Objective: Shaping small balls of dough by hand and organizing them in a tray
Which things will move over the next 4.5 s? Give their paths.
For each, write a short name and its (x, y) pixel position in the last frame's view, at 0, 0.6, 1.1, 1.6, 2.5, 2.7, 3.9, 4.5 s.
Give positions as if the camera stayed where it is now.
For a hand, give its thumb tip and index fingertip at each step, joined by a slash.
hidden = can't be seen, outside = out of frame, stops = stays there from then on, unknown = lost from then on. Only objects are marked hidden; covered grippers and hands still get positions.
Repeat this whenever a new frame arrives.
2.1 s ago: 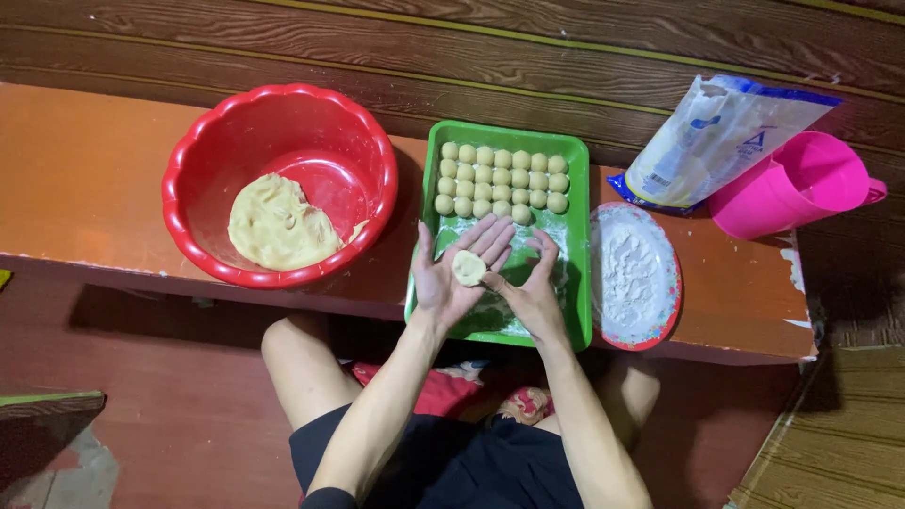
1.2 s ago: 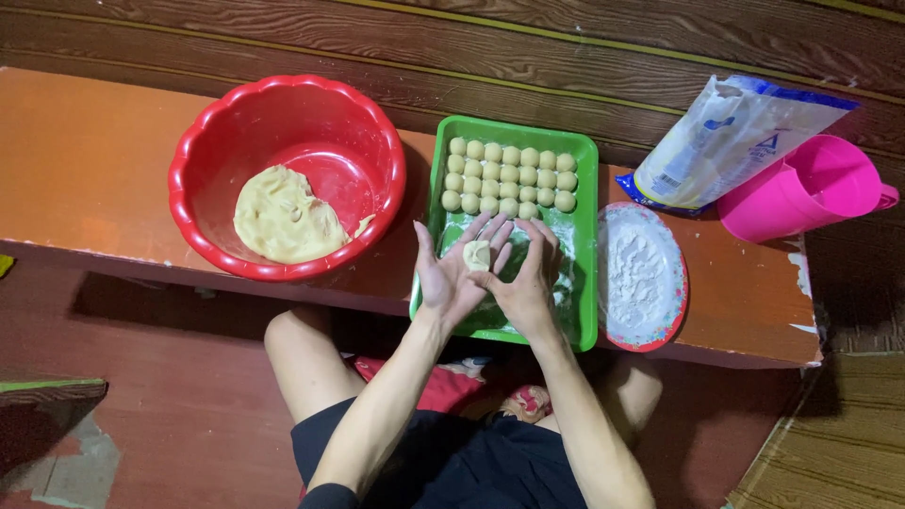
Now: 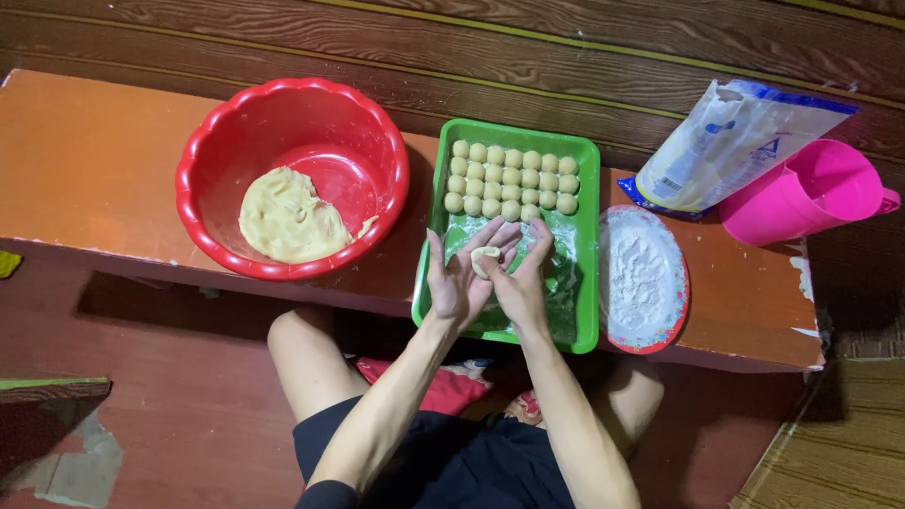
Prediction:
left hand: (422, 234)/(503, 218) (430, 232)/(496, 215) (428, 225)/(497, 218) (425, 224)/(502, 222) (437, 220)/(500, 226) (431, 221)/(503, 228) stops
right hand: (472, 258)/(528, 217) (465, 249)/(522, 224) (458, 266)/(514, 230) (480, 251)/(525, 227) (485, 251)/(519, 237) (483, 266)/(527, 232) (472, 266)/(520, 223) (453, 255)/(517, 219)

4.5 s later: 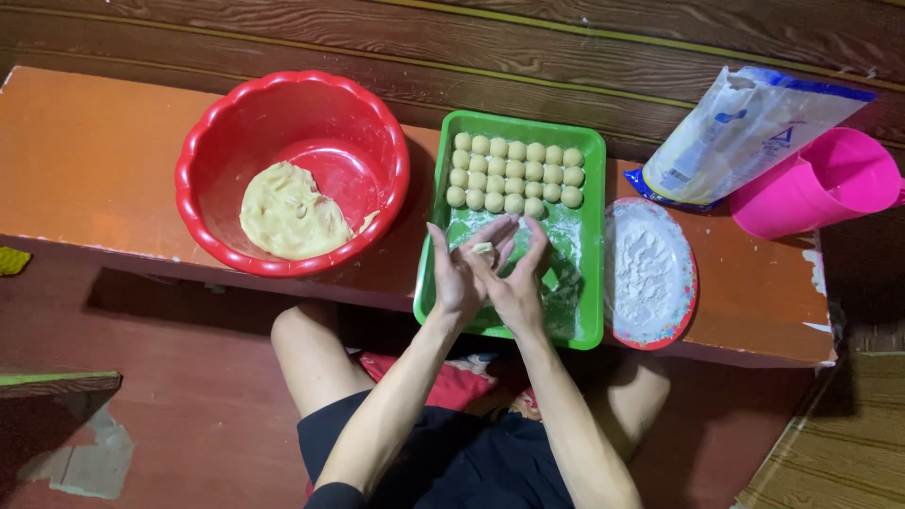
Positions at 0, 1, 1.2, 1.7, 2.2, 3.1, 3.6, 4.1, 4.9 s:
small pale dough ball: (482, 252) (480, 268) (483, 267) (509, 274) hidden hidden hidden hidden hidden
left hand: (429, 223)/(506, 214) (434, 221)/(502, 222) (440, 221)/(506, 221) (464, 244)/(524, 213) (460, 249)/(503, 205) (489, 240)/(515, 215) (458, 226)/(508, 194) (457, 276)/(493, 199) (455, 236)/(528, 231)
right hand: (453, 252)/(518, 215) (468, 254)/(518, 225) (472, 260)/(523, 225) (526, 210)/(548, 191) (523, 239)/(538, 198) (552, 234)/(549, 179) (528, 264)/(529, 200) (509, 261)/(517, 191) (487, 257)/(510, 197)

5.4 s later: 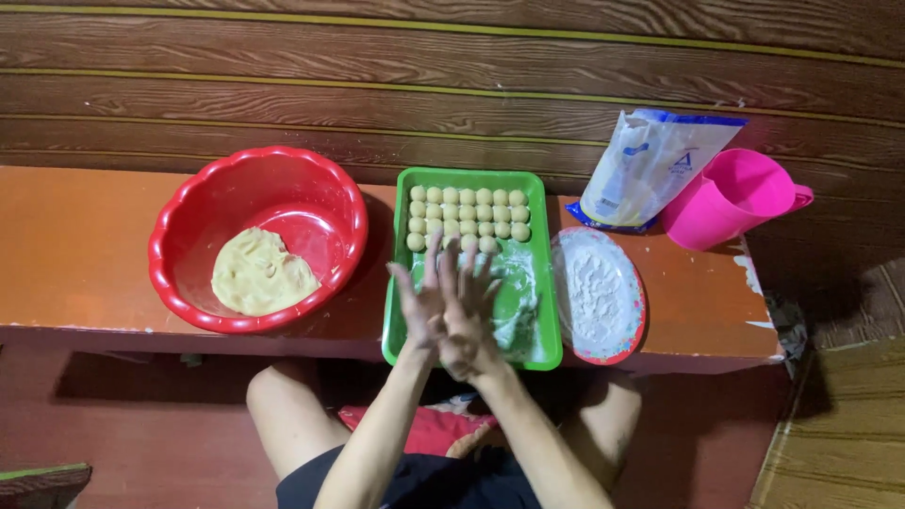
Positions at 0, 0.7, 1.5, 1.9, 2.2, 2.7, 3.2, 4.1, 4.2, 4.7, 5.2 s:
left hand: (385, 262)/(441, 222) (376, 271)/(442, 230) (424, 279)/(478, 253) (420, 265)/(466, 235) (395, 270)/(467, 239) (390, 268)/(467, 242) (411, 288)/(457, 240) (365, 269)/(426, 230) (364, 271)/(431, 232) (382, 358)/(393, 267) (384, 256)/(459, 272)
right hand: (453, 293)/(466, 231) (437, 326)/(441, 246) (430, 341)/(432, 256) (439, 325)/(441, 246) (420, 348)/(423, 259) (450, 302)/(468, 234) (446, 311)/(460, 243) (431, 297)/(450, 228) (429, 307)/(451, 237) (408, 330)/(430, 253) (440, 299)/(448, 232)

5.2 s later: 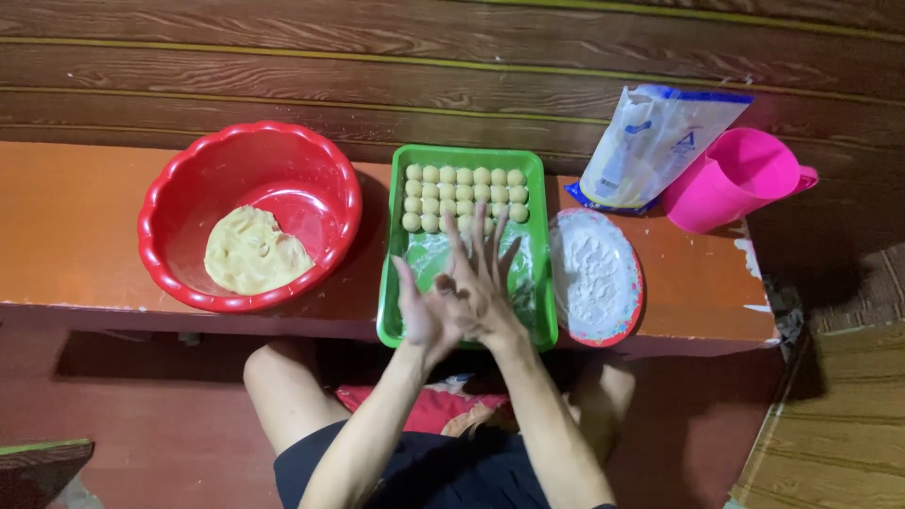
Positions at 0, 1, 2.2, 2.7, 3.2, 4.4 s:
small pale dough ball: hidden (444, 293) (468, 276) stops
left hand: (378, 235)/(454, 252) (380, 249)/(445, 224) (479, 275)/(479, 272) (458, 267)/(471, 266) (460, 268)/(471, 263) (473, 275)/(473, 267)
right hand: (435, 279)/(445, 211) (435, 308)/(436, 281) (470, 287)/(467, 251) (453, 291)/(463, 255) (460, 289)/(466, 257) (470, 291)/(464, 257)

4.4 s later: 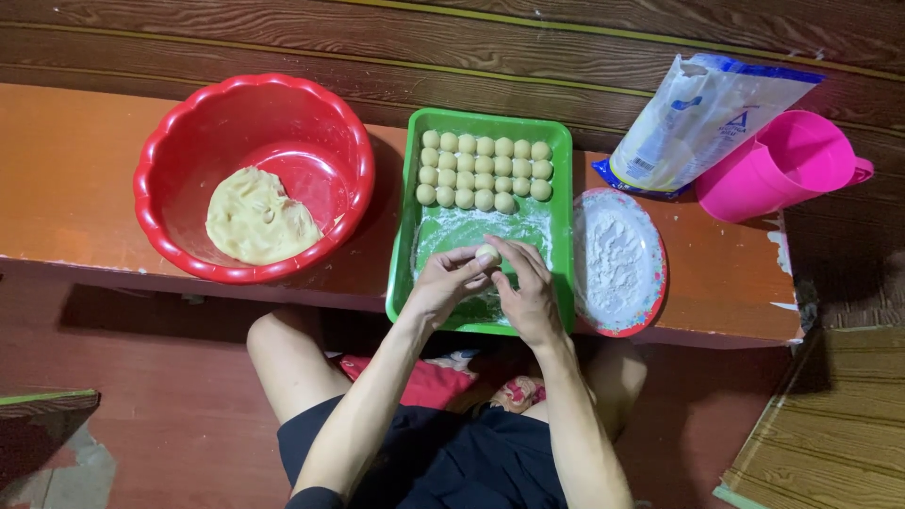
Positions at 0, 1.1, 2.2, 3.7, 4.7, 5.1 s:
small pale dough ball: (486, 254) (420, 232) (416, 233) (482, 253) hidden hidden
left hand: (493, 257)/(493, 247) (431, 233)/(420, 211) (422, 235)/(417, 214) (492, 256)/(484, 240) (454, 226)/(486, 209) (392, 205)/(465, 178)
right hand: (489, 274)/(487, 237) (446, 309)/(458, 296) (487, 254)/(510, 222) (485, 274)/(486, 238) (469, 233)/(481, 182) (452, 267)/(458, 198)

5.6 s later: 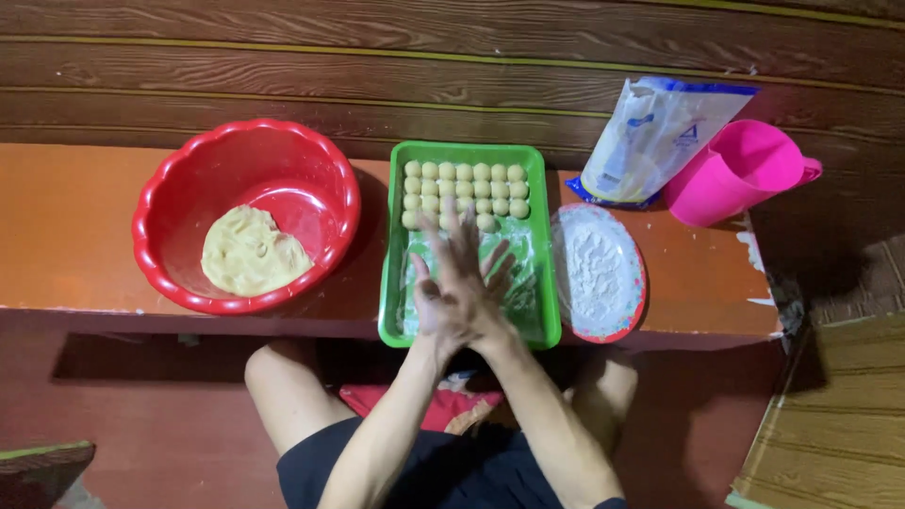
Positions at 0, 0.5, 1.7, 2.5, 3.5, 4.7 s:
small pale dough ball: hidden (443, 288) (509, 230) stops
left hand: (409, 248)/(469, 217) (373, 246)/(441, 215) (461, 278)/(453, 255) stops
right hand: (437, 259)/(450, 206) (435, 305)/(433, 271) (502, 241)/(502, 225) (506, 236)/(512, 218) (510, 242)/(524, 228) (503, 237)/(520, 233)

